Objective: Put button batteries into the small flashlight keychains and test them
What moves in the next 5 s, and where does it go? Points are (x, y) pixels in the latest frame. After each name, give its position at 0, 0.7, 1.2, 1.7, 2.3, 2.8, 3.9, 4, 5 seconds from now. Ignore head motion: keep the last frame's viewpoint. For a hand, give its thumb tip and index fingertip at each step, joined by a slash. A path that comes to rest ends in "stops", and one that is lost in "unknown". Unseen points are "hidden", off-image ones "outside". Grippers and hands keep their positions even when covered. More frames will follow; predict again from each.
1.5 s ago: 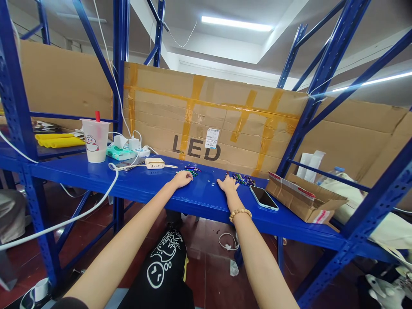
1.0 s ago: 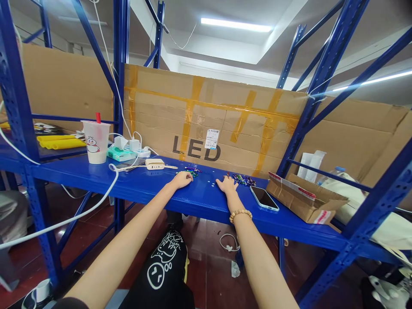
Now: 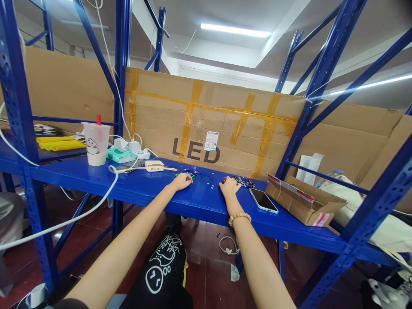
red flashlight keychain: hidden (218, 181) (212, 181) (211, 180) (210, 180) (211, 177) stops
right hand: (222, 183)/(224, 180) (217, 184)/(216, 180) (219, 182)/(217, 182) (211, 182)/(213, 183) (212, 182)/(213, 182) (216, 175)/(215, 177) stops

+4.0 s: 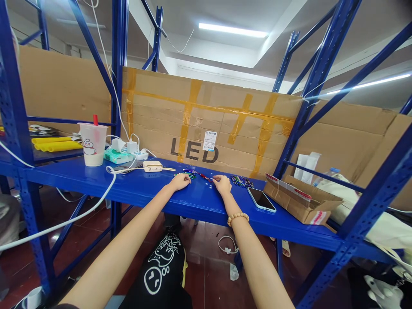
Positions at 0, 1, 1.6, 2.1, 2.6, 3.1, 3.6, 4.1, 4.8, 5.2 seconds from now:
red flashlight keychain: (205, 177) (207, 175) (219, 176) (220, 174) (218, 172) (214, 174) (209, 176) (206, 176) (203, 181) (203, 185)
right hand: (214, 180)/(213, 178) (215, 177)/(213, 176) (228, 170)/(224, 170) (220, 174)/(221, 168) (217, 174)/(219, 166) (213, 175)/(211, 174) (211, 172)/(206, 178) (207, 174)/(205, 181) (203, 175)/(204, 187) (202, 176)/(201, 185)

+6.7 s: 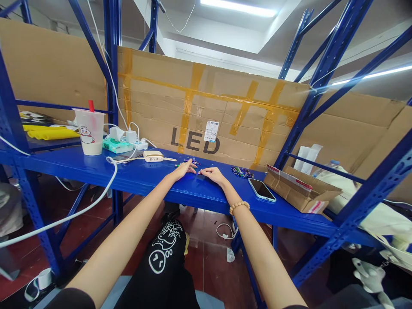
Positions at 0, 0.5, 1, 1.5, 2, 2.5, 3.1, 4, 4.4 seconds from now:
left hand: (192, 158)/(199, 168) (193, 158)/(199, 168) (193, 158)/(199, 169) (192, 158)/(198, 169) (193, 158)/(198, 169) (192, 158)/(198, 169) (192, 159)/(198, 169) (198, 171)/(199, 168) (195, 172)/(196, 169)

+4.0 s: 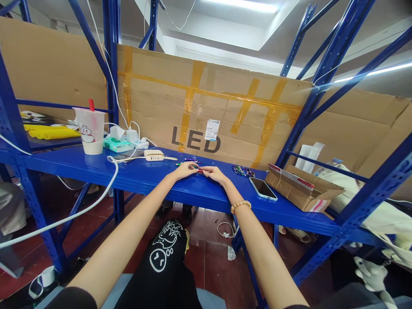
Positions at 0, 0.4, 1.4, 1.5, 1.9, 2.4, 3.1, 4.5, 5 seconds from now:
red flashlight keychain: (200, 170) (200, 169) (192, 166) (193, 167) (193, 168) hidden hidden (188, 158) (188, 158)
left hand: (199, 170)/(200, 167) (195, 171)/(197, 168) (189, 166)/(194, 169) (190, 167)/(194, 170) (191, 169)/(194, 174) (191, 169)/(194, 174) (194, 173)/(195, 177) (238, 193)/(253, 188) (219, 174)/(227, 162)
right hand: (202, 171)/(197, 168) (204, 172)/(201, 167) (211, 172)/(207, 170) (211, 172)/(207, 171) (208, 171)/(205, 171) (205, 171)/(204, 174) (225, 169)/(225, 168) unknown

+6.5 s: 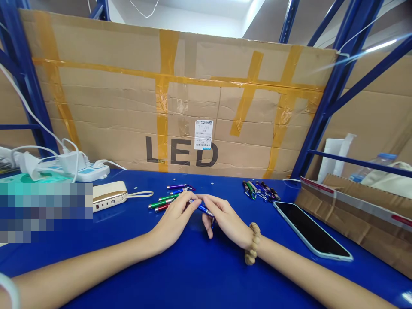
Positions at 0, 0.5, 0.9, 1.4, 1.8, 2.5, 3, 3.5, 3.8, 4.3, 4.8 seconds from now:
left hand: (199, 198)/(198, 209) (196, 195)/(194, 200) (201, 204)/(197, 205) (188, 194)/(193, 196) (189, 195)/(194, 200) (187, 191)/(190, 198) stops
right hand: (202, 195)/(190, 198) (199, 207)/(197, 214) (200, 200)/(203, 223) (198, 203)/(195, 216) (196, 208)/(188, 205) (197, 205)/(186, 208) (194, 212)/(188, 210) (195, 209)/(186, 208) (195, 211)/(187, 207) (195, 210)/(186, 207) (194, 213)/(186, 211)

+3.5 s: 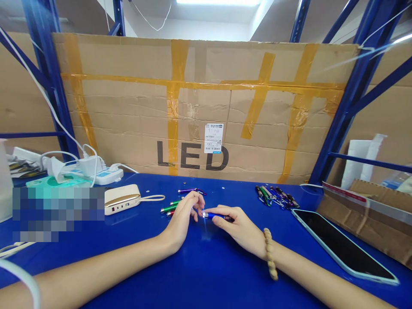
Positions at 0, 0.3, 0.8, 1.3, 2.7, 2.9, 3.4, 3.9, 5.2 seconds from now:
blue flashlight keychain: (214, 215) (214, 216) (214, 215) (213, 218) hidden (209, 217) (204, 211) (195, 196) (184, 198)
black flashlight keychain: hidden hidden hidden hidden hidden hidden hidden (249, 191) (212, 203)
left hand: (200, 195)/(202, 205) (201, 196)/(203, 206) (200, 196)/(204, 207) (199, 197)/(204, 206) (210, 210)/(211, 212) (212, 220)/(218, 213) (200, 213)/(204, 213) (190, 202)/(199, 203) (204, 190)/(199, 213)
right hand: (209, 216)/(199, 213) (208, 217)/(200, 213) (208, 216)/(199, 213) (207, 220)/(199, 217) (207, 221)/(199, 226) (212, 214)/(205, 214) (243, 195)/(248, 196) (252, 195)/(248, 193) (216, 207)/(206, 197)

